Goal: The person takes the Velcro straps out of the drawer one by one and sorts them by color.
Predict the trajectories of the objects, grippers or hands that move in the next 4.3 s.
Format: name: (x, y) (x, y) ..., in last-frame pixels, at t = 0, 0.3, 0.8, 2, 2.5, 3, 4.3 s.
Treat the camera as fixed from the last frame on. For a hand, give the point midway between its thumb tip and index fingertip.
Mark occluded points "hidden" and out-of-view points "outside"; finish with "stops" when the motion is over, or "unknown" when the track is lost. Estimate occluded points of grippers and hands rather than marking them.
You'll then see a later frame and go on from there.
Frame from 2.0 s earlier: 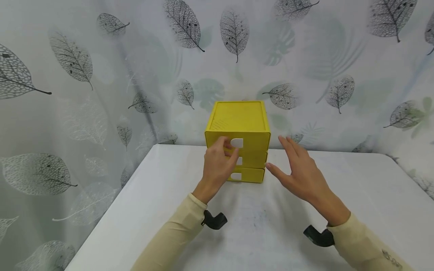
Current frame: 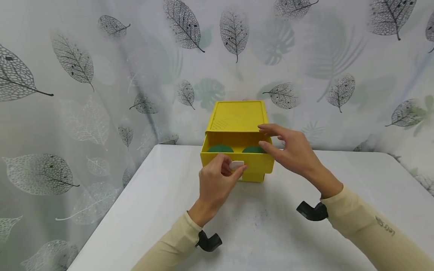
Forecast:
yellow plastic drawer: (237, 152) (238, 156) (239, 159) (239, 169) stops
green Velcro strap roll: (254, 151) (254, 151) (254, 151) (259, 183) (260, 183) (257, 180) (277, 148)
left hand: (241, 167) (241, 175) (241, 182) (241, 206) stops
right hand: (262, 136) (258, 143) (253, 158) (258, 188) (258, 185) (255, 182) (275, 148)

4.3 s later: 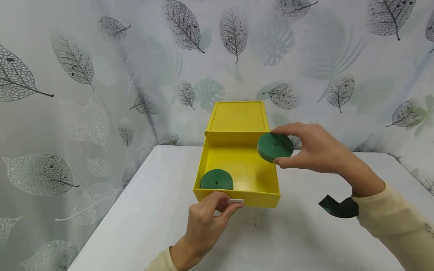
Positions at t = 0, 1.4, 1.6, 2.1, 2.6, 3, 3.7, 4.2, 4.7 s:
green Velcro strap roll: (275, 147) (296, 146) (295, 147) (294, 151) (291, 156) (292, 160) (290, 166) (288, 170) (288, 172)
right hand: (275, 148) (295, 147) (295, 148) (294, 152) (291, 157) (291, 160) (291, 166) (290, 170) (290, 172)

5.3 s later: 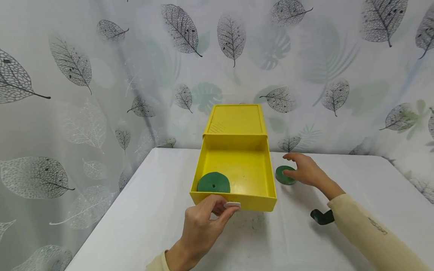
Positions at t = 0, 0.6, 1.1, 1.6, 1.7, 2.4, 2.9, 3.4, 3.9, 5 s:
right hand: (285, 165) (283, 143) (272, 141) (259, 148) (257, 150) (233, 166) (225, 176) (220, 184) (214, 187) (218, 181)

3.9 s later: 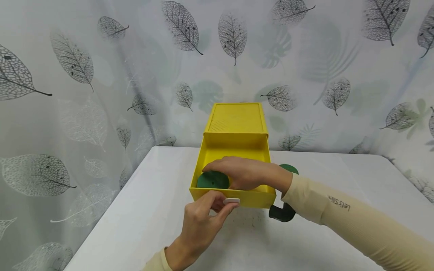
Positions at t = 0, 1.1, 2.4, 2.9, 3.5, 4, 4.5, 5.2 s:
green Velcro strap roll: (213, 181) (218, 175) (227, 156) (233, 150) (256, 139) (274, 135) (283, 133) (291, 132)
left hand: (234, 206) (235, 205) (234, 203) (234, 203) (235, 201) (235, 199) (233, 197) (233, 194)
right hand: (215, 185) (218, 179) (228, 158) (234, 152) (258, 140) (273, 137) (281, 135) (292, 134)

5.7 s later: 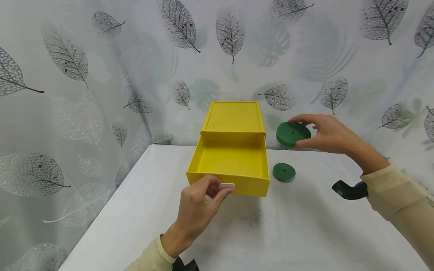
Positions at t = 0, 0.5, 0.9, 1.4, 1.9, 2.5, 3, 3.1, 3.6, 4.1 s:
yellow plastic drawer: (230, 163) (230, 160) (231, 158) (231, 156) (232, 153) (231, 150) (232, 146) (232, 146) (233, 143) (233, 142)
green Velcro strap roll: (293, 135) (299, 136) (303, 139) (305, 143) (307, 149) (307, 155) (307, 160) (308, 162) (309, 167) (308, 172)
left hand: (228, 190) (229, 184) (229, 180) (230, 173) (231, 166) (230, 160) stops
right hand: (293, 136) (298, 137) (303, 139) (305, 143) (308, 149) (309, 155) (309, 160) (309, 162) (310, 166) (310, 171)

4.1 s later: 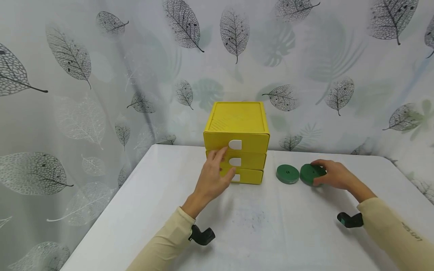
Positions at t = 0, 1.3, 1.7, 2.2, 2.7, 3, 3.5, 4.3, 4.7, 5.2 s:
yellow plastic drawer: (237, 160) (237, 161) (236, 162) (236, 165) (236, 167) (236, 168) (235, 171) (235, 178) stops
yellow Velcro strap roll: hidden hidden hidden hidden (250, 170) (250, 170) (250, 170) (250, 170) (250, 170) (259, 189)
left hand: (233, 159) (232, 165) (232, 166) (233, 168) (233, 173) (232, 176) (232, 183) (230, 195) (230, 199) (231, 201)
right hand: (315, 173) (301, 158) (293, 155) (285, 156) (279, 158) (275, 159) (270, 161) (254, 176) (251, 184) (251, 188)

